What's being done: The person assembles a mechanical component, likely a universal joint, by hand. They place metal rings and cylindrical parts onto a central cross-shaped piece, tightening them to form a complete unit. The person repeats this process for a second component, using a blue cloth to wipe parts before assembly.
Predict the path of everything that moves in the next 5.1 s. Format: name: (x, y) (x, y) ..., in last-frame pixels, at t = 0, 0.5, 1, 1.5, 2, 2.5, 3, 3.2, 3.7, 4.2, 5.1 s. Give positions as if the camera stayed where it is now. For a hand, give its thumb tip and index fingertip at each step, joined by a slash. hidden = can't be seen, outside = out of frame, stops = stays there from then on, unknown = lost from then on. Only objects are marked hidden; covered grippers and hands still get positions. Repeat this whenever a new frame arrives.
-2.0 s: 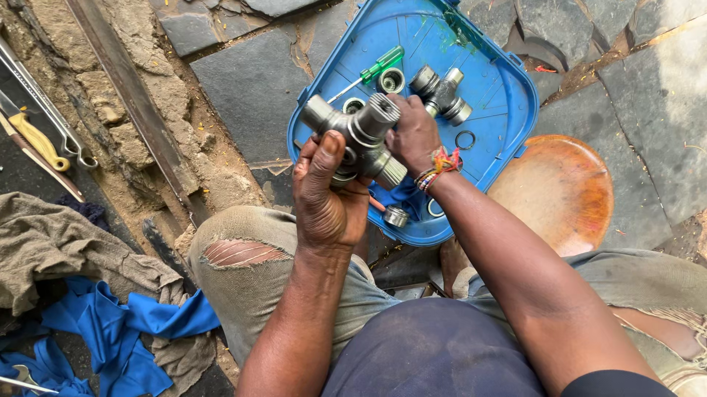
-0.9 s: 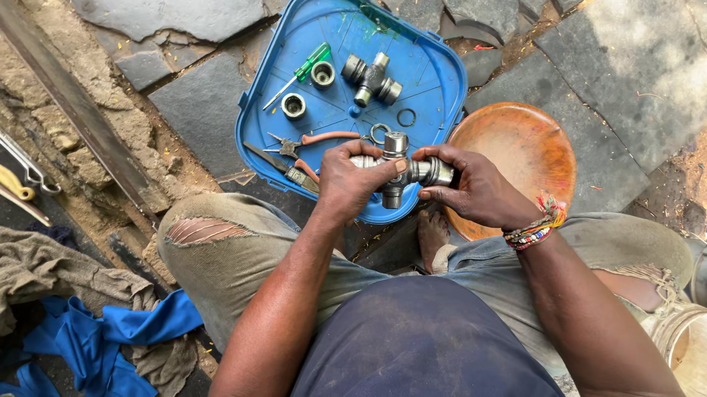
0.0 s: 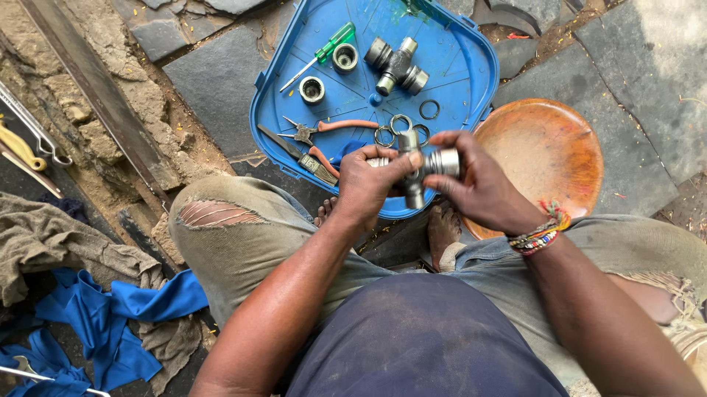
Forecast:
steel universal joint cross: (412, 168) (418, 175) (412, 160) (420, 164) (400, 154) (394, 142) (261, 82) (240, 77) (299, 80) (378, 141) (394, 156)
steel bearing cap: (445, 163) (442, 157) (439, 150) (443, 148) (425, 137) (407, 120) (275, 58) (253, 50) (311, 62) (391, 118) (403, 142)
steel bearing cap: (345, 57) (345, 57) (345, 57) (345, 57) (345, 57) (345, 57) (345, 57) (349, 47) (393, 152) (422, 181) (421, 173)
left hand: (414, 159)/(403, 159) (431, 180)/(404, 169) (385, 142)/(397, 144) (354, 127)/(399, 140) (334, 115)/(406, 123) (366, 156)/(397, 106) (197, 89)/(259, 59) (174, 87)/(238, 53) (253, 85)/(297, 52) (359, 147)/(379, 95) (368, 142)/(398, 123)
right hand: (425, 178)/(430, 146) (445, 149)/(436, 172) (449, 123)/(438, 134) (461, 116)/(436, 135) (438, 120)/(418, 117) (427, 96)/(406, 84) (347, 77)/(346, 30) (342, 62)/(341, 26) (385, 165)/(385, 133) (412, 201)/(408, 173) (400, 185)/(426, 153)

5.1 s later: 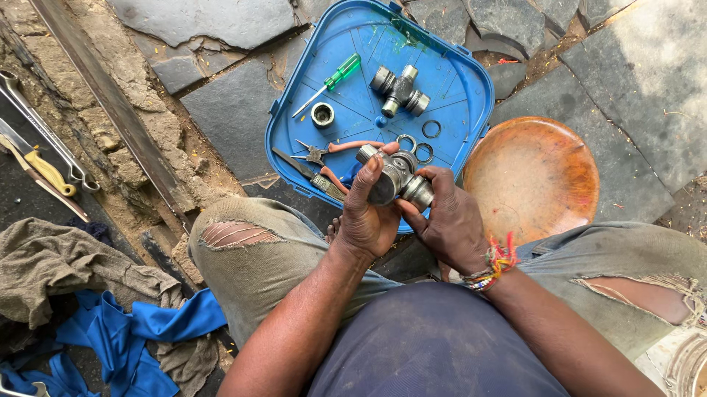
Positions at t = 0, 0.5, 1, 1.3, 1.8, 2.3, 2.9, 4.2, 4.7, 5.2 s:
steel universal joint cross: (394, 176) (393, 175) (392, 176) (389, 173) (375, 163) (369, 160) (378, 165) (352, 166) (277, 124) (304, 120)
steel bearing cap: (402, 163) (399, 160) (395, 156) (393, 154) (389, 150) (384, 151) (387, 150) hidden (289, 103) (318, 98)
steel bearing cap: (419, 192) (421, 191) (421, 194) (421, 194) (420, 195) (420, 199) (421, 199) (393, 190) (326, 158) (345, 166)
steel bearing cap: (321, 115) (321, 115) (321, 115) (321, 115) (321, 115) (321, 115) (321, 115) (321, 115) (321, 115) (349, 108)
left hand: (371, 164)/(395, 147) (383, 166)/(392, 141) (385, 164)/(387, 142) (383, 161)/(382, 136) (339, 148)/(376, 138) (327, 144)/(372, 137) (357, 156)/(380, 134) (334, 151)/(345, 138) (217, 123)/(275, 93) (251, 118)/(312, 92)
right hand: (401, 202)/(423, 172) (408, 194)/(406, 184) (398, 208)/(409, 174) (401, 212)/(409, 177) (409, 216)/(414, 176) (411, 221)/(412, 178) (408, 216)/(409, 177) (384, 200)/(393, 176) (305, 114)/(284, 88) (338, 100)/(342, 90)

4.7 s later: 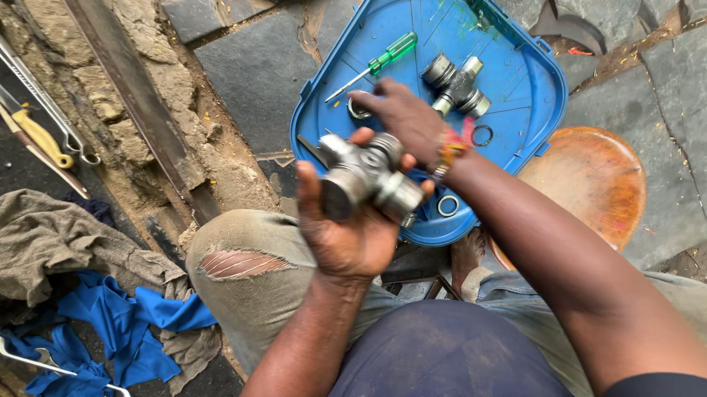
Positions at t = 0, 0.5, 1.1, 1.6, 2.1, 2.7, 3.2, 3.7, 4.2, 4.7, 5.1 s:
steel universal joint cross: (365, 174) (396, 177) (513, 282) (505, 273) (496, 268) (491, 259) (487, 253) (477, 237) (407, 149) (403, 117) (401, 117)
steel bearing cap: (383, 151) (421, 152) (560, 296) (546, 293) (531, 283) hidden hidden hidden hidden hidden hidden
steel bearing cap: (398, 197) (424, 209) (514, 326) (505, 317) (495, 310) (497, 300) (499, 297) (496, 279) hidden hidden hidden
steel bearing cap: (359, 107) (411, 115) (510, 196) (489, 213) (485, 216) (476, 212) (471, 208) (464, 196) (406, 124) (416, 103) (418, 98)
left hand: (294, 167)/(365, 133) (341, 174)/(407, 133) (509, 257)/(554, 260) (502, 237)/(538, 267) (505, 245)/(532, 266) (510, 253)/(510, 214) (484, 233)/(501, 222) (498, 236)/(495, 195) (454, 167)/(412, 111) (449, 157)/(436, 80) (437, 135)/(410, 77)
right hand: (371, 128)/(353, 94) (411, 116)/(416, 102) (593, 217)/(564, 203) (560, 238)/(540, 220) (531, 232)/(523, 222) (525, 236)/(517, 214) (479, 316)/(552, 214) (472, 285)/(532, 198) (496, 234)/(527, 180) (484, 227)/(506, 180) (478, 223)/(490, 182)

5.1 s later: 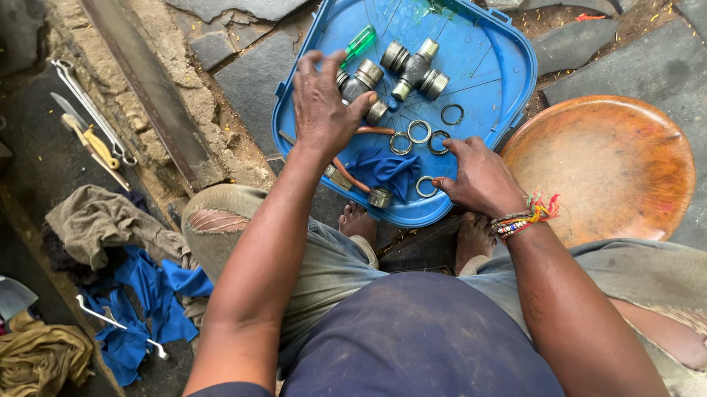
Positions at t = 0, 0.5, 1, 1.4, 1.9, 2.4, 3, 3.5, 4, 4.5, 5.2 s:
dark steel universal joint cross: (414, 69) (414, 69) (414, 69) (414, 69) (414, 69) (414, 69) (414, 69) (415, 88) (412, 88) (403, 115) (408, 122)
steel bearing cap: (379, 197) (390, 187) (403, 176) (414, 165) (420, 147) (406, 133) hidden hidden hidden hidden hidden
left hand: (377, 98)/(340, 50) (395, 203)/(376, 179) (392, 201)/(374, 182) (423, 183)/(419, 150) (427, 171)/(428, 130) (419, 156)/(417, 120) (328, 73)/(350, 85) (297, 78)/(318, 89) (356, 77)/(363, 88) (390, 93)/(394, 78) (436, 176)/(392, 77)
right hand: (436, 182)/(446, 142) (436, 189)/(436, 157) (429, 192)/(430, 164) (431, 164)/(420, 147) (446, 148)/(439, 135) (439, 127)/(435, 125) (431, 74)/(386, 42) (426, 105)/(388, 49) (407, 127)/(401, 77) (405, 136)/(403, 106) (434, 84)/(384, 112)

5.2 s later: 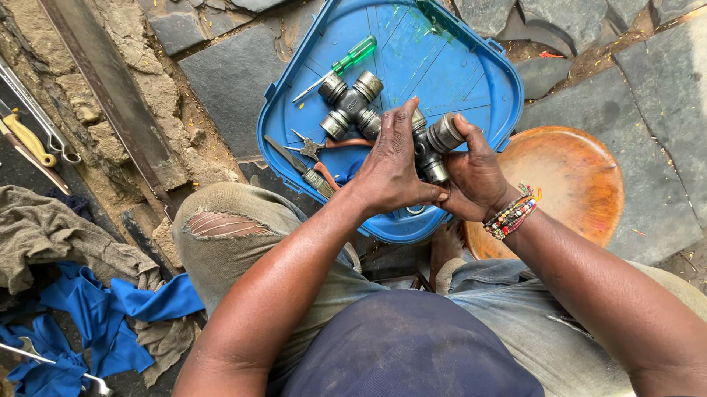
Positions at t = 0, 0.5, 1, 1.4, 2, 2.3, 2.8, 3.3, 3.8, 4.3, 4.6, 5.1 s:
dark steel universal joint cross: (425, 146) (426, 127) (428, 106) (447, 112) stops
small blue cloth: (351, 174) (351, 174) (351, 174) (351, 174) (401, 210) (404, 226) (404, 226) (404, 226) (404, 226) (390, 250) (399, 252) (399, 252)
thin metal ring: (396, 164) (396, 164) (396, 164) (396, 164) (396, 164) (411, 166) (426, 176) (431, 166) (409, 170) (410, 170) (410, 170) (416, 164)
silver metal ring: (415, 155) (415, 155) (415, 155) (415, 155) (415, 155) (435, 165) (429, 178) (433, 168) (410, 172) (411, 168) (411, 168) (421, 166)
thin dark ring: hidden hidden hidden hidden hidden hidden hidden hidden (486, 145) (468, 163) (458, 166) (460, 170)
left hand: (444, 199)/(410, 97) (438, 162)/(414, 80) (427, 147)/(422, 75) (389, 153)/(390, 142) (387, 228)/(381, 216) (425, 197)/(410, 178) (423, 180)/(419, 185) (420, 166)/(426, 167) (418, 194)/(412, 169) (377, 222)/(370, 205) (400, 195)/(388, 171) (399, 175)/(400, 172)
right hand: (460, 113)/(398, 131) (460, 103)/(434, 116) (458, 105)/(455, 83) (473, 118)/(477, 107) (417, 181)/(421, 175) (446, 167)/(445, 161) (440, 174)/(435, 172) (450, 166)/(441, 165) (486, 142)/(488, 143) (473, 157)/(473, 153) (451, 178)/(454, 164) (445, 178)/(447, 171)

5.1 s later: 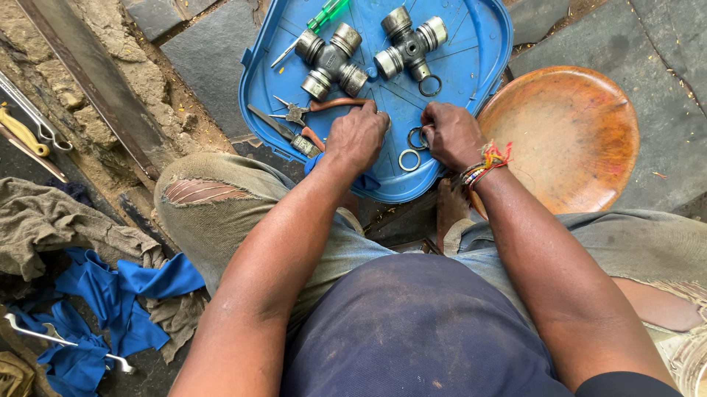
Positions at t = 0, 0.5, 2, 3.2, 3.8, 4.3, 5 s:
thin metal ring: (391, 113) (396, 106) (300, 48) (384, 105) stops
silver metal ring: (397, 114) (407, 111) (300, 48) (384, 105) stops
thin dark ring: (439, 115) (441, 119) (402, 109) (418, 124) (432, 108) (443, 95) (429, 110)
left hand: (377, 128)/(379, 126) (398, 105)/(397, 113) (295, 44)/(299, 35) (390, 100)/(395, 97) (391, 102)/(395, 97) (396, 106)/(398, 106) (392, 105)/(391, 103)
right hand: (424, 126)/(426, 119) (445, 114)/(436, 106) (400, 124)/(404, 94) (419, 129)/(423, 116) (421, 155)/(413, 145) (446, 87)/(448, 74) (431, 106)/(438, 96)

